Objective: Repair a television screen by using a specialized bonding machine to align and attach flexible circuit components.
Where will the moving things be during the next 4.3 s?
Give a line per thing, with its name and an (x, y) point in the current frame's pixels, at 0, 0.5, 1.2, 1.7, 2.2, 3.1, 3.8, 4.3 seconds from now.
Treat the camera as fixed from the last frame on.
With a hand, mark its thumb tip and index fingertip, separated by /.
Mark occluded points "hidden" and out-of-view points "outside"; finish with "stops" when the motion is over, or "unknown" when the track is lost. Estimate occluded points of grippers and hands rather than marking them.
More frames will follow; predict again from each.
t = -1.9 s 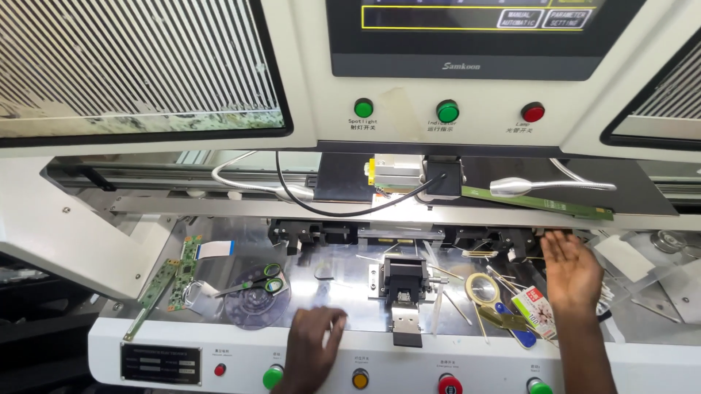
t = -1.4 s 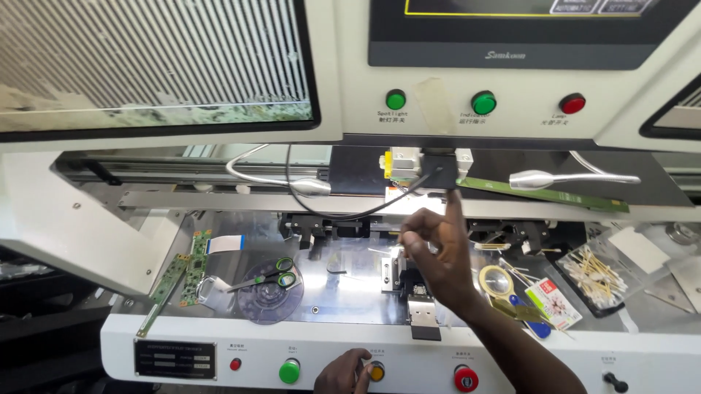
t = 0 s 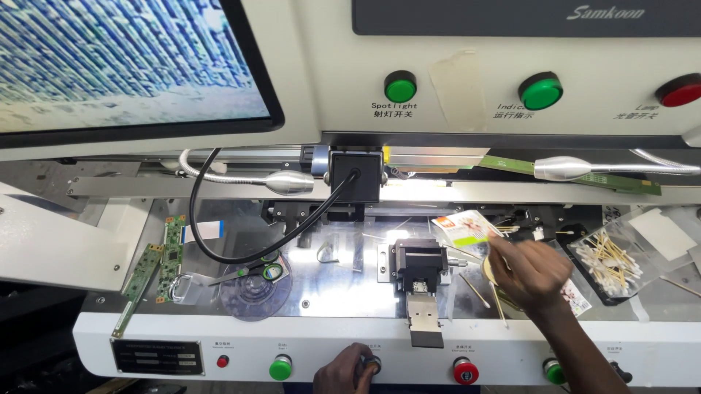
red and green cotton swab packet label: (464, 230) (533, 281) (539, 286) stops
wooden cotton swab: hidden hidden hidden (512, 302) (483, 296) (482, 291) stops
right hand: (491, 244)/(489, 240) (557, 300)/(557, 297) (564, 313)/(561, 300) (532, 321)/(528, 310) (505, 326)/(500, 314) stops

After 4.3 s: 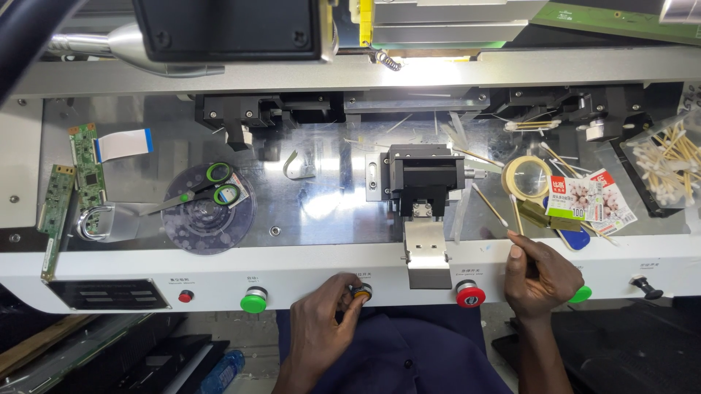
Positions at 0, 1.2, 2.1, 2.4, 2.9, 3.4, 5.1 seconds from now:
wooden cotton swab: (491, 207) (491, 206) (490, 205) (490, 203) (490, 205) (489, 203) outside
right hand: (519, 246)/(515, 233) (519, 247)/(515, 233) (523, 248)/(518, 235) (522, 247)/(517, 235) (522, 249)/(518, 235) (522, 248)/(516, 235) outside

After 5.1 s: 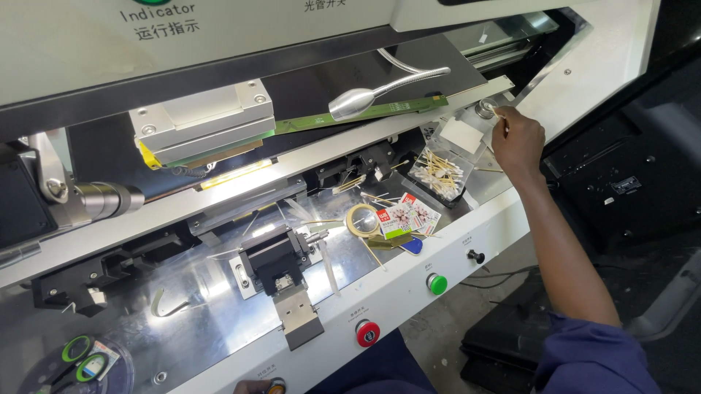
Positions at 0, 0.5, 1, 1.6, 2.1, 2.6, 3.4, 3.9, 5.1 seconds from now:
wooden cotton swab: (490, 108) (488, 110) (452, 126) (226, 198) (229, 199) (244, 197) (223, 205) (362, 262) (319, 306)
olive flexible circuit film: (401, 240) (401, 240) (401, 240) (401, 240) (401, 240) (401, 240) (388, 250) (380, 256) (351, 331)
right hand: (505, 120)/(497, 110) (501, 122)/(491, 116) (465, 134)/(455, 122) (266, 201)/(242, 196) (263, 201)/(238, 199) (288, 193)/(257, 196) (260, 208)/(231, 203) (381, 264)/(366, 257) (349, 325)/(352, 325)

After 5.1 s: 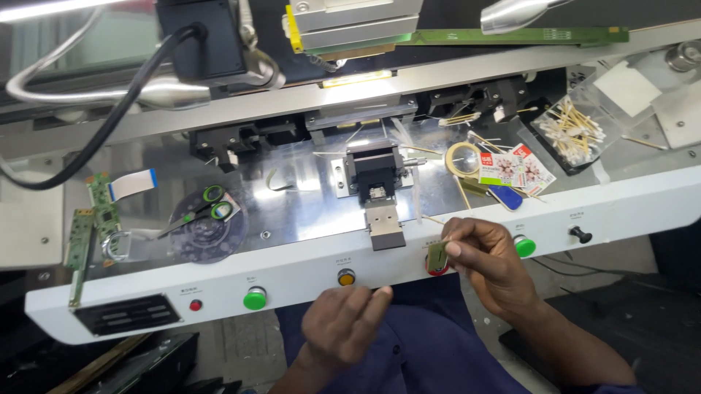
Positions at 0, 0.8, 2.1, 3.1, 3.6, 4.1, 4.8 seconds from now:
olive flexible circuit film: (437, 256) (414, 281) (366, 209) (354, 204) (352, 203) (355, 194) (353, 159)
black alignment fixture with metal clamp: (375, 173) (375, 173) (356, 167) (355, 166) (354, 169) (352, 171) (356, 181)
left hand: (386, 299)/(388, 290) (408, 278)/(403, 277) (382, 209)/(371, 192) (382, 208)/(368, 190) (381, 206)/(369, 190) (379, 201)/(367, 187) (376, 183)/(363, 172)
right hand: (448, 246)/(451, 248) (419, 276)/(412, 251) (390, 208)/(384, 205) (375, 200)/(371, 199) (371, 195)/(372, 195) (370, 189)/(368, 175) (378, 151)/(369, 133)

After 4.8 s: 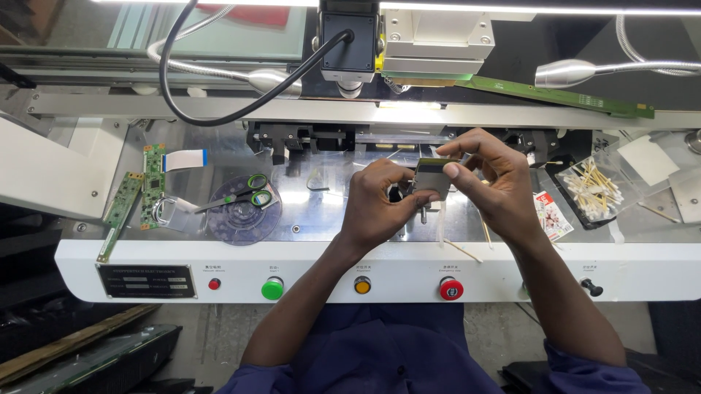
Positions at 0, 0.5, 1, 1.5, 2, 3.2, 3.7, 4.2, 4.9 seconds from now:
olive flexible circuit film: (433, 167) (435, 162) (433, 161) (432, 160) (432, 160) (440, 156) (436, 116) (424, 122) (422, 119)
left hand: (436, 195)/(424, 184) (441, 191)/(427, 184) (440, 192)/(424, 184) (439, 192)/(423, 186) (439, 193)/(423, 185) (443, 187)/(426, 187) (438, 146)/(421, 176) (424, 156)/(428, 170) (427, 146)/(430, 160)
right hand: (448, 166)/(439, 151) (455, 160)/(444, 149) (444, 153)/(436, 153) (444, 152)/(436, 154) (445, 153)/(437, 155) (463, 167)/(448, 164) (443, 159)/(436, 164) (436, 150)/(429, 161) (432, 149)/(426, 157)

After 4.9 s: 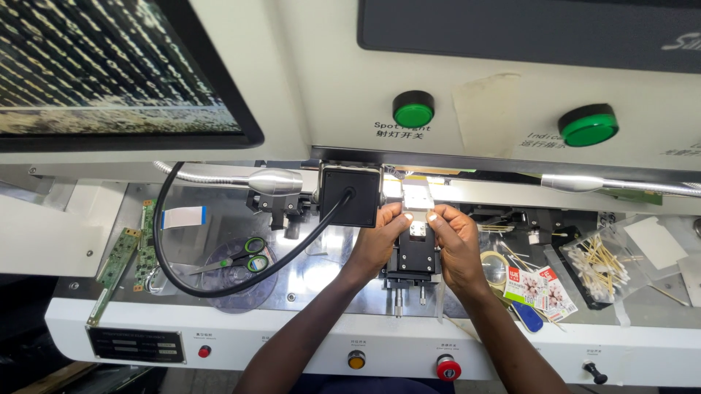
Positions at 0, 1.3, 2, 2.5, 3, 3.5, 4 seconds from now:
olive flexible circuit film: (415, 182) (414, 183) (417, 182) (420, 183) (440, 216) (443, 220) (444, 222)
black alignment fixture with metal clamp: (414, 255) (413, 256) (413, 256) (417, 257) (433, 257) stops
left hand: (420, 212)/(422, 227) (412, 216)/(420, 215) (410, 217)/(391, 229) (414, 220)/(411, 239) (426, 248)/(419, 277) (430, 269)/(429, 272) (443, 263)/(429, 274)
right hand: (425, 212)/(419, 219) (430, 217)/(418, 213) (458, 281)/(450, 273) (467, 243)/(456, 238) (460, 222)/(451, 213) (464, 221)/(462, 224) (463, 223)/(462, 228)

